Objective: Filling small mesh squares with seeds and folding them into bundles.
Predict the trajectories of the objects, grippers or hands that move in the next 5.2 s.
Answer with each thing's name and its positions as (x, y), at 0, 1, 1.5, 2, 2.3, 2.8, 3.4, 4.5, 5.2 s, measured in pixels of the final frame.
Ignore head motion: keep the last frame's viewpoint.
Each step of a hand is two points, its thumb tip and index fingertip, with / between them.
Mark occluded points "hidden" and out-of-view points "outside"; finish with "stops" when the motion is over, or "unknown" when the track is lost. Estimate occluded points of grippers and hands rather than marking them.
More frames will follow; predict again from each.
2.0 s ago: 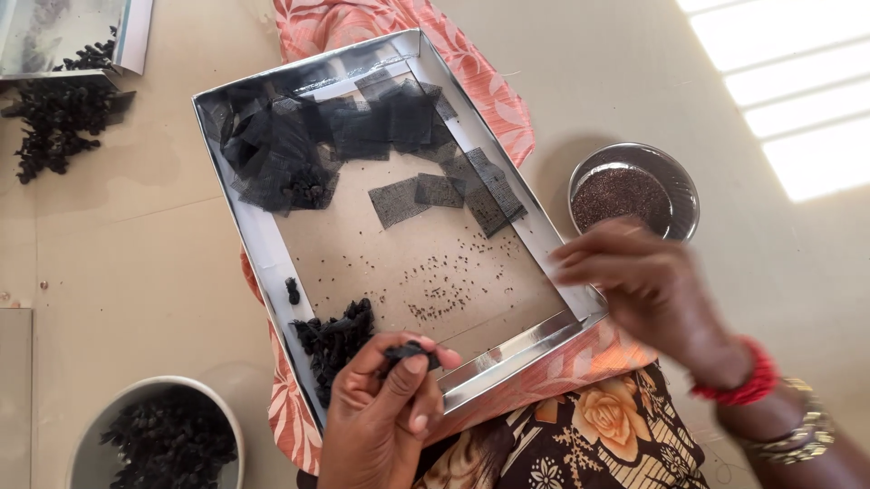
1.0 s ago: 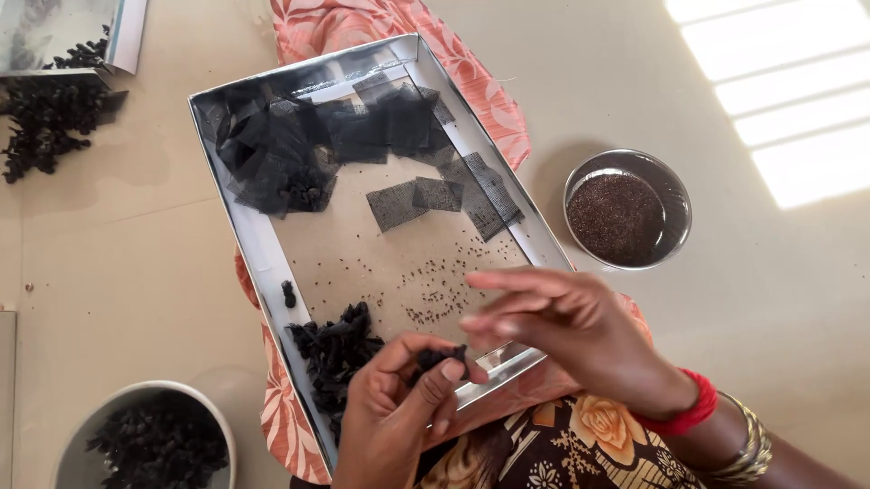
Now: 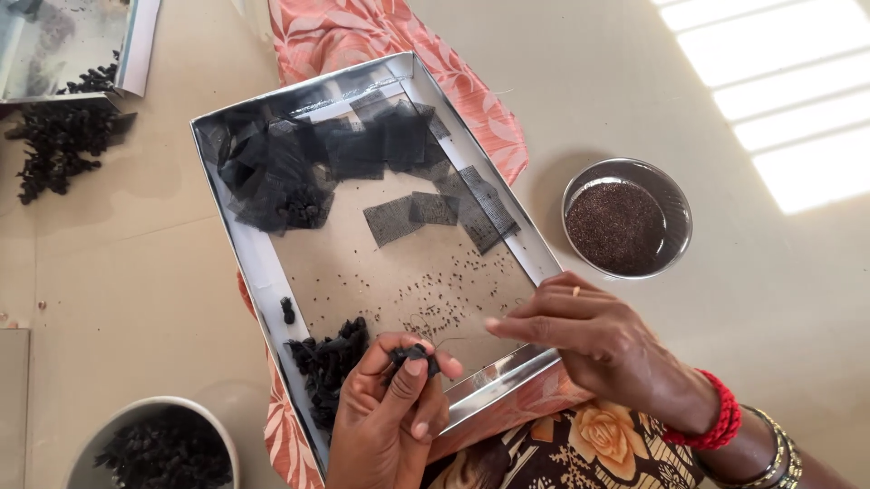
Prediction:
bunch of black mesh bundles: (413, 360) (414, 377) (451, 398) (441, 404) (455, 401) (448, 397) (455, 396) (405, 374) (411, 359)
needle with thin black thread: (485, 330) (656, 291) (644, 281) (703, 309) hidden hidden hidden hidden (446, 341)
small black mesh bundle: hidden hidden hidden hidden hidden hidden (399, 323) (431, 335) hidden
left hand: (416, 356)/(423, 349) (391, 364)/(421, 359) (448, 398)/(462, 376) (463, 393)/(462, 391) (474, 396)/(473, 388) (461, 397)/(466, 385) (471, 392)/(476, 389) (435, 355)/(437, 346) (436, 350)/(438, 345)
right hand: (552, 330)/(490, 311) (697, 293)/(669, 289) (678, 289)/(652, 278) (779, 247)/(749, 235) (467, 307)/(429, 297) (445, 280)/(421, 292) (402, 319)/(392, 309) (449, 355)/(441, 344) (463, 360)/(438, 338)

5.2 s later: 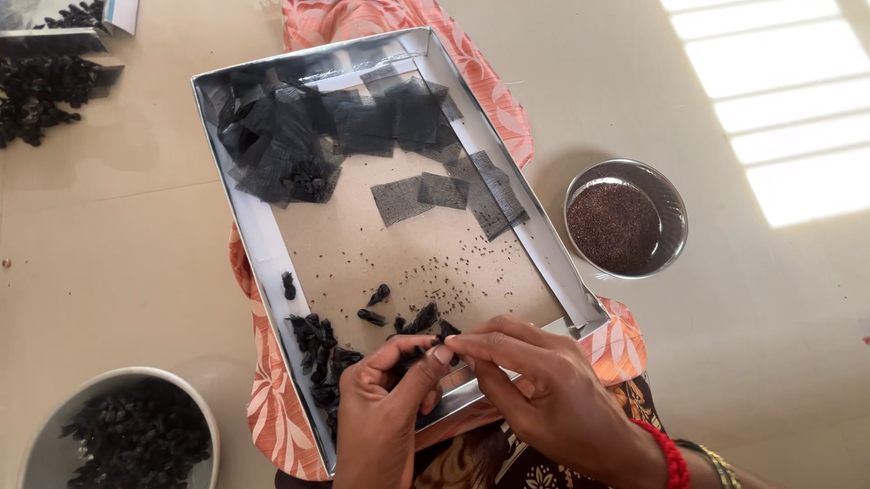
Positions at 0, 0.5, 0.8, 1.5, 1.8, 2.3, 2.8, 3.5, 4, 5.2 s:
bunch of black mesh bundles: (413, 360) (429, 364) (422, 359) (435, 369) (431, 371) (442, 366) (430, 364) (423, 351) (392, 364) (402, 362)
needle with thin black thread: (449, 342) (460, 359) (477, 357) (499, 329) (511, 326) (479, 368) (499, 369) (457, 349) (651, 289) (422, 333)
left hand: (441, 352)/(442, 346) (442, 363)/(441, 357) (445, 358)/(445, 350) (448, 363)/(451, 361) (457, 367)/(456, 370) (456, 366)/(462, 361) (452, 361)/(451, 357) (427, 345)/(437, 337) (395, 357)/(407, 350) (422, 356)/(432, 347)
right hand: (474, 365)/(449, 341) (473, 362)/(468, 358) (490, 351)/(484, 368) (517, 319)/(507, 340) (529, 313)/(522, 342) (487, 395)/(483, 397) (514, 370)/(516, 399) (483, 403)/(440, 370) (719, 313)/(690, 318) (452, 443)/(417, 318)

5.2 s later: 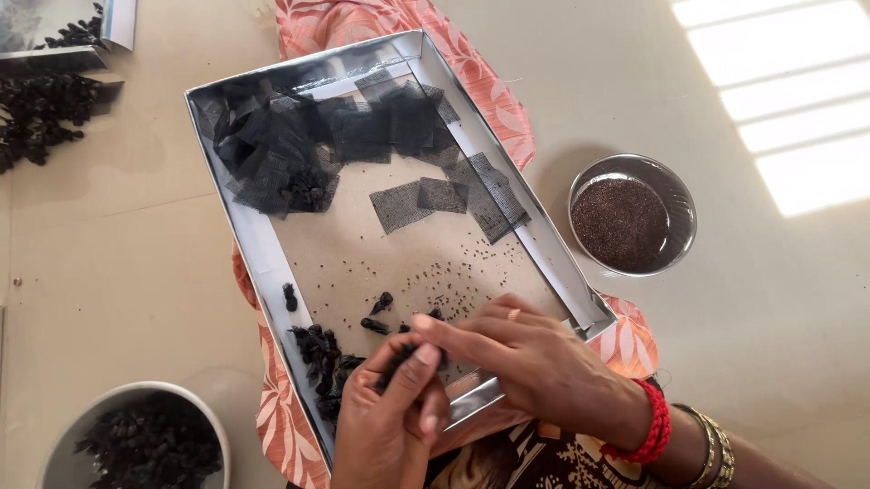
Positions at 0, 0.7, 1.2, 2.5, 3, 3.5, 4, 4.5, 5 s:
bunch of black mesh bundles: (408, 360) (411, 379) (421, 403) (423, 370) (427, 375) (422, 364) (417, 361) (426, 358) (414, 359)
needle with thin black thread: (428, 330) (608, 287) (639, 296) (457, 360) (468, 347) (452, 346) (465, 343) (463, 353) (472, 344)
left hand: (427, 353)/(438, 343) (418, 374)/(431, 370) (459, 399)/(457, 392) (451, 356)/(464, 354) (466, 367)/(472, 359) (445, 352)/(448, 345) (441, 351)/(436, 346) (448, 353)/(446, 345) (440, 355)/(434, 353)
right hand: (461, 439)/(420, 315) (671, 312)/(648, 320) (711, 320)/(665, 315) (481, 369)/(452, 360) (479, 367)/(465, 335) (478, 359)/(452, 299) (480, 354)/(465, 340) (480, 369)/(465, 352) (494, 356)/(473, 336)

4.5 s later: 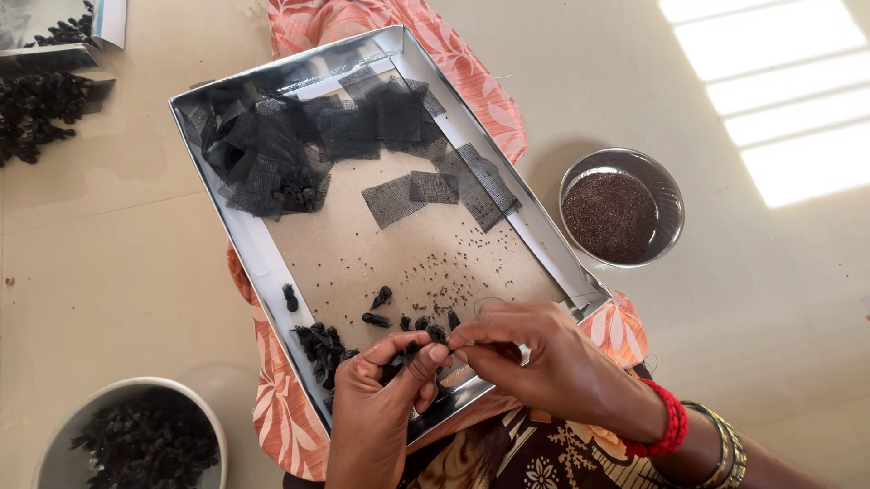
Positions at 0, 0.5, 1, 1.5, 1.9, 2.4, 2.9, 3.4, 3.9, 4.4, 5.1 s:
bunch of black mesh bundles: (415, 352) (402, 353) (405, 351) (420, 350) (414, 354) (415, 357) (447, 359) (432, 348) (427, 347) (442, 356) (438, 354)
needle with thin black thread: (450, 346) (459, 337) (460, 347) (459, 350) (467, 339) (475, 346) (470, 338) (497, 335) (483, 377) (472, 318) (480, 295)
left hand: (436, 347)/(435, 339) (429, 349)/(422, 347) (428, 343)/(428, 338) (431, 354)/(430, 344) (437, 355)/(430, 348) (444, 352)/(441, 349) (459, 361)/(466, 351) (443, 348)/(447, 347) (449, 337)/(450, 329) (449, 361)/(450, 351) (451, 350)/(447, 343)
right hand: (467, 361)/(453, 345) (481, 349)/(460, 329) (476, 344)/(464, 351) (474, 354)/(463, 358) (483, 345)/(470, 335) (486, 340)/(481, 354) (483, 361)/(465, 353) (508, 320)/(497, 340) (501, 363)/(483, 376) (510, 324)/(479, 312) (512, 291)/(493, 257)

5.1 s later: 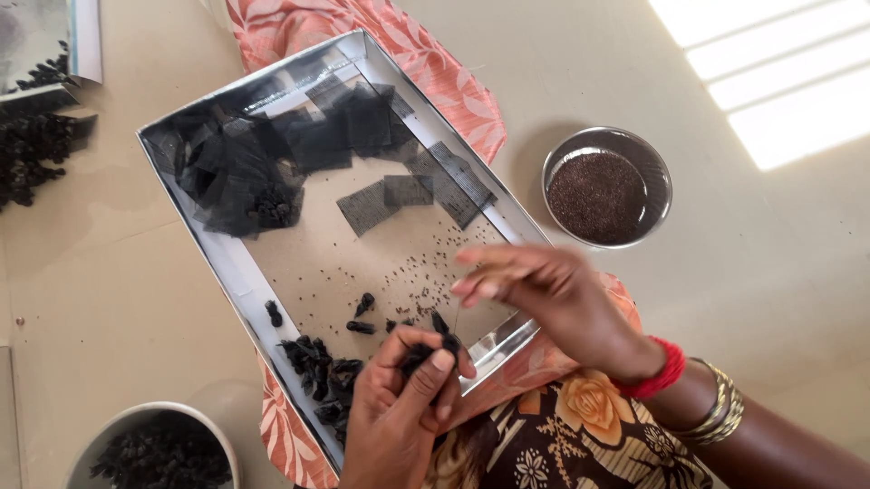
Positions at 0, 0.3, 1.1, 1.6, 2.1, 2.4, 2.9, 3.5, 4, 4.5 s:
bunch of black mesh bundles: (427, 357) (399, 354) (407, 363) (405, 362) (399, 360) (397, 363) (391, 357) (411, 373) (410, 363) (408, 352)
needle with thin black thread: (459, 295) (405, 328) (610, 241) (483, 400) (395, 336) (431, 355) (496, 276) (430, 362) (431, 355) (434, 339)
left hand: (439, 352)/(436, 345) (414, 344)/(418, 336) (412, 358)/(424, 354) (423, 356)/(417, 351) (407, 353)/(412, 351) (405, 361)/(411, 349) (392, 353)/(401, 346) (418, 363)/(427, 357) (414, 357)/(423, 356) (413, 350)/(430, 342)
right hand: (492, 288)/(470, 255) (474, 369)/(397, 322) (648, 236)/(620, 251) (506, 393)/(478, 396) (443, 415)/(386, 325) (487, 376)/(438, 346) (557, 293)/(510, 287) (443, 365)/(434, 352) (441, 365)/(450, 354) (446, 348)/(453, 336)

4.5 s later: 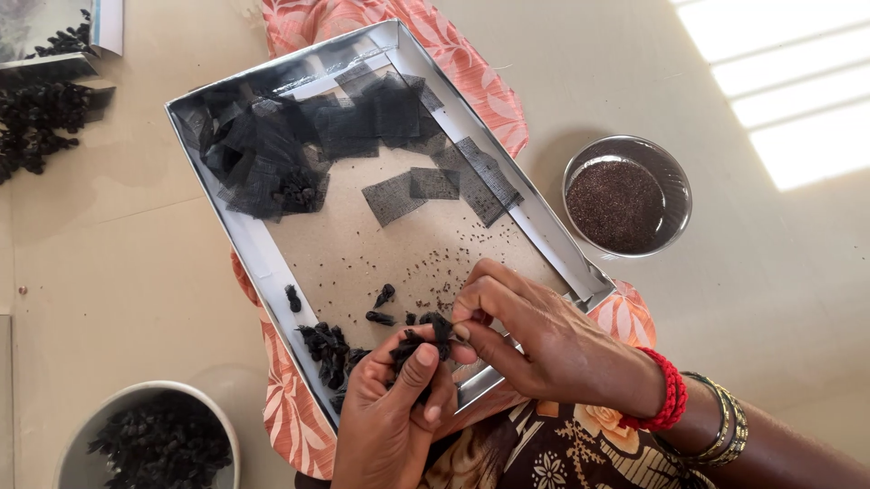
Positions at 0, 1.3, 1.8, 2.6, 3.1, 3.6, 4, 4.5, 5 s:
bunch of black mesh bundles: (423, 341) (428, 350) (422, 339) (427, 347) (418, 345) (422, 353) (422, 359) (413, 339) (423, 358)
needle with thin black thread: (453, 329) (454, 337) (451, 336) (460, 333) (448, 343) (490, 323) (509, 311) (546, 379) (631, 239)
left hand: (428, 339)/(444, 333) (434, 339)/(436, 336) (428, 335)/(428, 332) (436, 344)/(440, 336) (410, 341)/(411, 331) (417, 347)/(429, 344) (441, 368)/(444, 353) (433, 333)/(436, 323) (449, 355)/(454, 340)
right hand: (464, 339)/(472, 327) (462, 350)/(465, 336) (464, 350)/(458, 331) (469, 334)/(471, 346) (462, 344)/(445, 318) (525, 323)/(501, 316) (542, 312)/(520, 309) (564, 374)/(547, 390) (657, 248)/(630, 226)

